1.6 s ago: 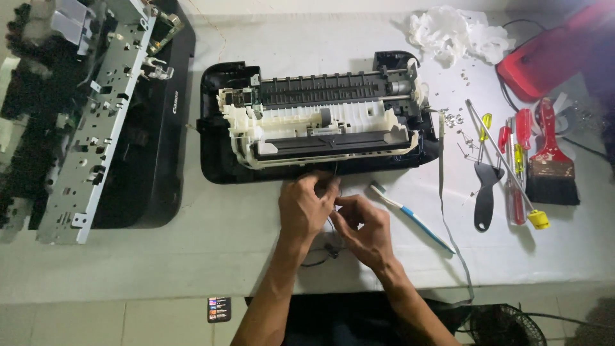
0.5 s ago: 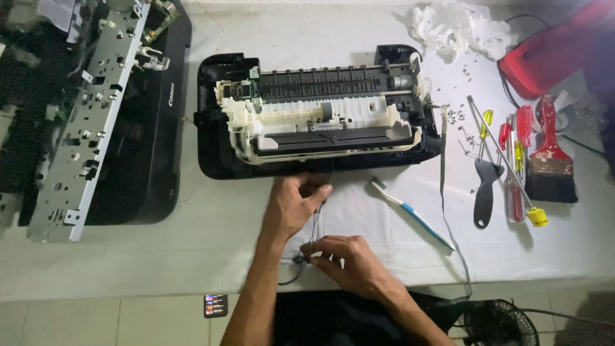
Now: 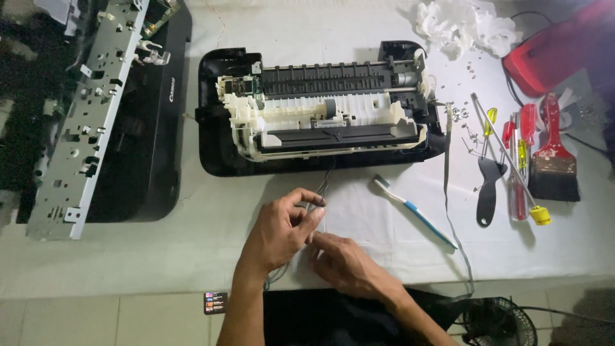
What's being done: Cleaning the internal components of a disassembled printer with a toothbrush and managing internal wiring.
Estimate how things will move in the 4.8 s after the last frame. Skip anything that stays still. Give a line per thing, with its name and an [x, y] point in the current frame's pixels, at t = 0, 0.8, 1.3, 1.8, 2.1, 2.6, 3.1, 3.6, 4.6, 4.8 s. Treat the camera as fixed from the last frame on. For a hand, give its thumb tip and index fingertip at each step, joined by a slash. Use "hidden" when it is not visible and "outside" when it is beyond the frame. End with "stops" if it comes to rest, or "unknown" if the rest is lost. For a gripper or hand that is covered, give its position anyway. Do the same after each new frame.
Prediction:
thin blue-black twisted wire with ferrite ring: [310, 213] [353, 231] [365, 222] [359, 229] [361, 228] [357, 229] [397, 224] [503, 211] [476, 205] [476, 204]
blue-white wire bundle with ferrite ring: [293, 248] [299, 238] [289, 238] [287, 240] [287, 240] [287, 240] [287, 240] [283, 251] [245, 198] [245, 184]
left hand: [324, 211]/[323, 207] [323, 258]/[325, 244] [329, 215]/[323, 205] [346, 161]/[340, 160] [355, 170]/[348, 167] [346, 167]/[343, 162] [389, 221]/[382, 216] [331, 217]/[312, 183] [259, 187]/[240, 193] [256, 171]/[237, 175]
right hand: [319, 263]/[310, 256] [359, 204]/[348, 191] [368, 172]/[362, 175] [352, 192]/[343, 187] [360, 190]/[347, 190] [348, 200]/[346, 184] [397, 236]/[377, 196] [565, 238]/[550, 222] [534, 190]/[535, 173] [531, 194]/[534, 171]

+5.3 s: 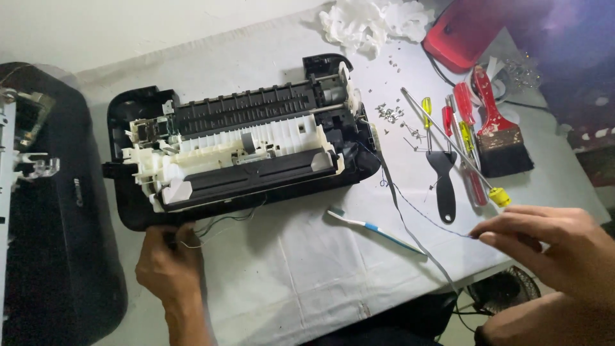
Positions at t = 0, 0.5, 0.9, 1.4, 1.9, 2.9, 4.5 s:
thin blue-black twisted wire with ferrite ring: [447, 229] [463, 128] [466, 116] hidden hidden [283, 10] [242, 111]
blue-white wire bundle with ferrite ring: [183, 240] [197, 267] [194, 266] [192, 268] [192, 267] [194, 266] [182, 270]
left hand: [187, 221]/[173, 233] [199, 242]/[189, 259] [198, 241]/[188, 260] [199, 242]/[189, 260] [199, 244]/[192, 262] [200, 242]/[192, 259] [191, 255]/[166, 254]
right hand: [489, 243]/[476, 234] [491, 102]/[494, 93] [489, 97]/[497, 97] [427, 3]/[426, 25] unknown

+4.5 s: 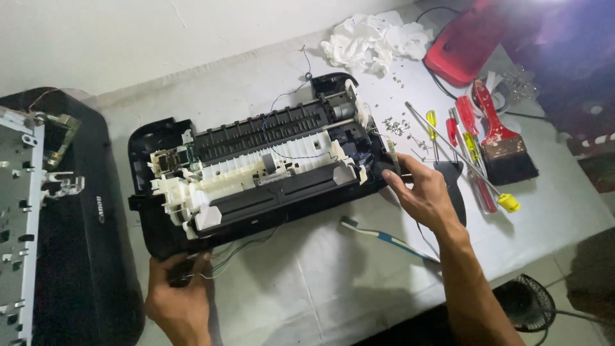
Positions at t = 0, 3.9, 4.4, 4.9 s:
long flat grey ribbon cable: [419, 226] [453, 175] [453, 180] [443, 206]
right hand: [385, 175]/[392, 155] [378, 132]/[377, 127] [376, 127]/[374, 121] [402, 166]/[402, 160]

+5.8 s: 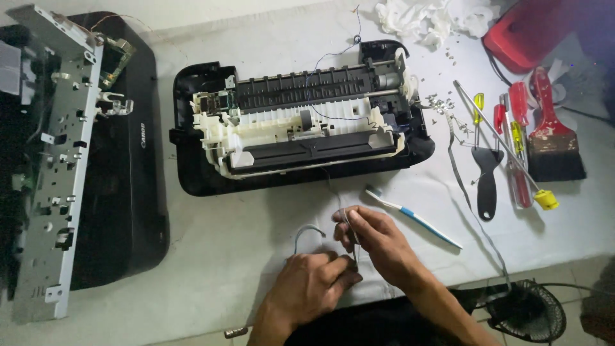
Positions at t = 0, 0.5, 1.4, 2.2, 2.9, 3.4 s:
blue-white wire bundle with ferrite ring: [354, 264] [338, 253] [343, 270] [413, 279] [396, 267] [403, 251]
left hand: [357, 279]/[344, 274] [297, 243]/[297, 227] [329, 186]/[338, 192] [338, 185]/[350, 190] [389, 249]/[394, 249] [365, 253]/[351, 268]
right hand: [350, 213]/[334, 222] [365, 207]/[353, 216] [349, 257]/[344, 266] [411, 289]/[391, 269] [401, 280]/[396, 269] [408, 262]/[410, 257]

